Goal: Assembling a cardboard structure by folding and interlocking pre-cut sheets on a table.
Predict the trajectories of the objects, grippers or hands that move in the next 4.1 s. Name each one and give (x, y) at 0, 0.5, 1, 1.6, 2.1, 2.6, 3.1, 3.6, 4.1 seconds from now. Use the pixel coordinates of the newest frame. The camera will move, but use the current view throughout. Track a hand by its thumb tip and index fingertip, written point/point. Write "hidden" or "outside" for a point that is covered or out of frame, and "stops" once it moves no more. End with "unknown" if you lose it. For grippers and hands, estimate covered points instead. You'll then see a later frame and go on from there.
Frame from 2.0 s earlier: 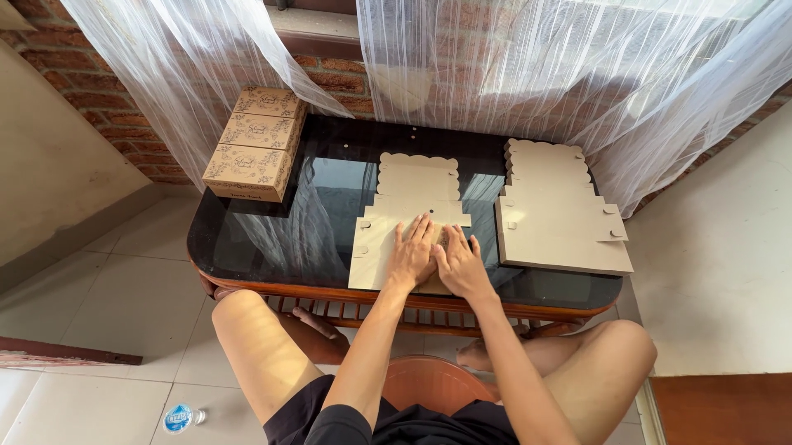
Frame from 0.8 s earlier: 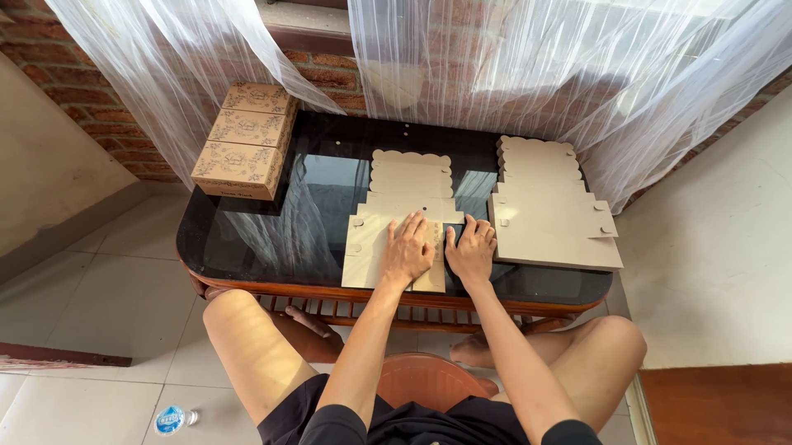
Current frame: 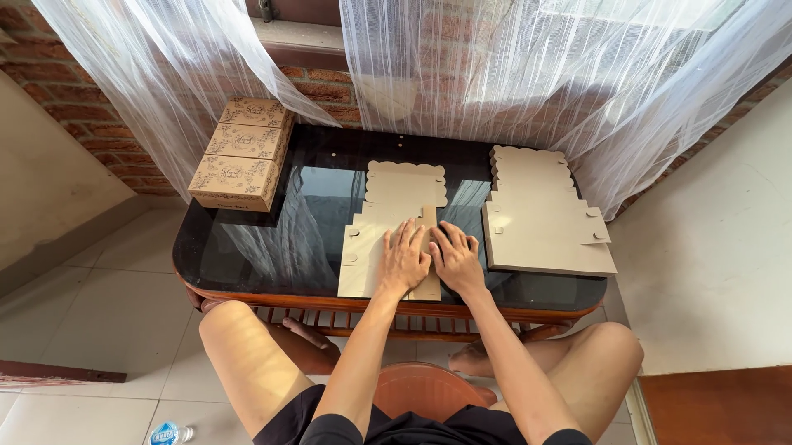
right hand: (430, 244)/(432, 230) (426, 241)/(435, 222) (426, 225)/(434, 209) (431, 243)/(437, 236) (439, 210)/(439, 200) (426, 209)/(430, 197) (430, 198)/(434, 180) (430, 198)/(433, 184) (433, 208)/(433, 209)

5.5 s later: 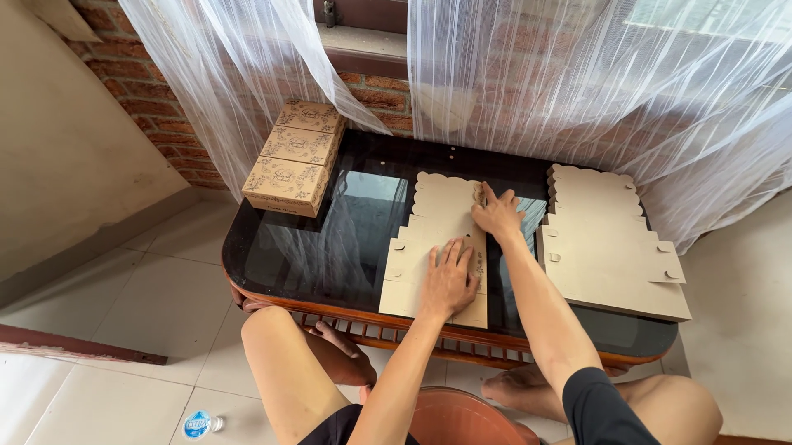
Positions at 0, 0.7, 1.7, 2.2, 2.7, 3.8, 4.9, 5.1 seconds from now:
pre-cut cardboard box sheet with scalloped edge: (445, 246) (445, 243) (448, 244) (447, 245) (450, 245) (457, 243) stops
left hand: (470, 276)/(472, 248) (453, 256)/(455, 232) (434, 246)/(440, 233) (438, 245)/(443, 236) (437, 244)/(442, 235) (430, 264)/(438, 262) (411, 283)/(388, 267) (424, 292)/(399, 267)
right hand: (480, 209)/(485, 187) (481, 237)/(480, 225) (461, 265)/(478, 245) (469, 274)/(482, 244) (452, 249)/(476, 225) (433, 274)/(453, 248) stops

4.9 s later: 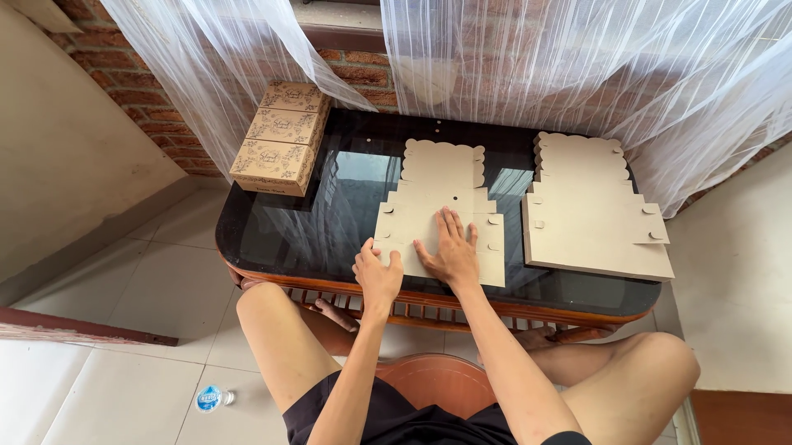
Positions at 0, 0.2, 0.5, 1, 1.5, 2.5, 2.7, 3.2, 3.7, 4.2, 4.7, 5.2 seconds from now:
left hand: (395, 256)/(373, 242) (407, 263)/(381, 240) (413, 259)/(389, 233) (412, 275)/(412, 259) (415, 275)/(404, 252) (406, 257)/(380, 240) (418, 258)/(394, 230) (428, 262)/(415, 234) (425, 261)/(424, 245) (426, 234)/(419, 224) (419, 265)/(411, 255) (422, 275)/(417, 273)
right hand: (413, 241)/(437, 215) (410, 246)/(436, 215) (411, 245)/(437, 215) (421, 241)/(432, 220) (421, 247)/(432, 219) (414, 246)/(432, 219) (416, 247)/(433, 219) (426, 234)/(433, 222) (431, 238)/(432, 219) (430, 238)/(429, 216) (425, 243)/(419, 222) (418, 244)/(427, 230)

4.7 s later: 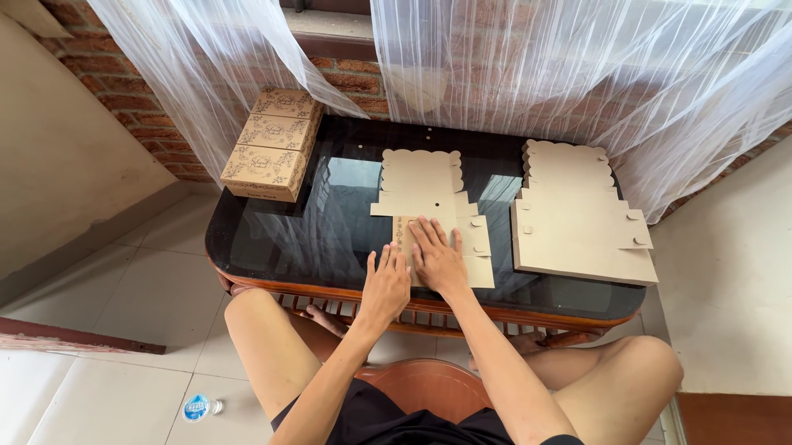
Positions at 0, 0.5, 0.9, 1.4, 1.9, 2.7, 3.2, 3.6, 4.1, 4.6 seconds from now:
pre-cut cardboard box sheet with scalloped edge: (424, 216) (428, 223) (427, 222) (427, 222) (427, 221) (428, 222) (435, 235) (435, 236) stops
left hand: (409, 269)/(402, 259) (412, 280)/(407, 277) (391, 243)/(367, 227) (400, 237)/(401, 216) (402, 227)/(396, 211) (401, 238)/(399, 227) (396, 237)/(384, 225) (395, 238)/(388, 217) (396, 237)/(390, 213) (397, 240)/(407, 212)

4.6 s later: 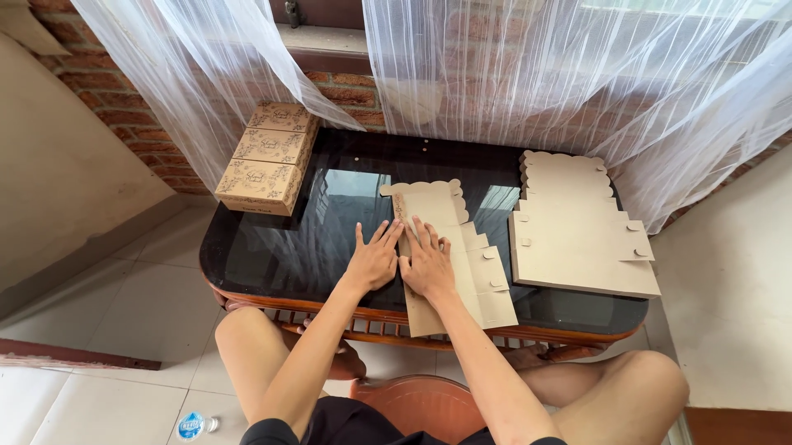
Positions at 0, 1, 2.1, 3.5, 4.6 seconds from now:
left hand: (392, 254)/(402, 226) (407, 243)/(400, 222) (393, 210)/(394, 187) (466, 344)/(467, 306) (445, 305)/(424, 277)
right hand: (406, 261)/(406, 229) (409, 257)/(407, 227) (411, 258)/(406, 226) (476, 229)/(457, 212) (478, 226)/(456, 212)

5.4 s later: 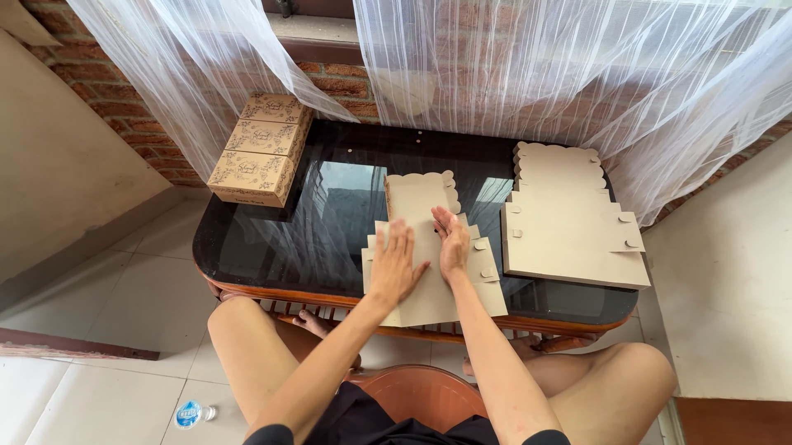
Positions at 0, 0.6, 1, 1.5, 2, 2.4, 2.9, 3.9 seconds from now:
pre-cut cardboard box sheet with scalloped edge: (426, 245) (424, 244) (425, 243) (425, 243) (412, 227) stops
left hand: (433, 261)/(411, 231) (409, 223)/(388, 198) (443, 256)/(431, 269) (440, 328)/(437, 271) (438, 284)/(423, 263) (419, 252)/(421, 236) (409, 265)/(401, 242) (353, 270)/(369, 247)
right hand: (455, 216)/(438, 205) (447, 217)/(434, 207) (447, 216)/(433, 208) (443, 221)/(433, 211) (494, 246)/(477, 235) (478, 254)/(489, 228) (441, 261)/(470, 225) (438, 262)/(464, 230)

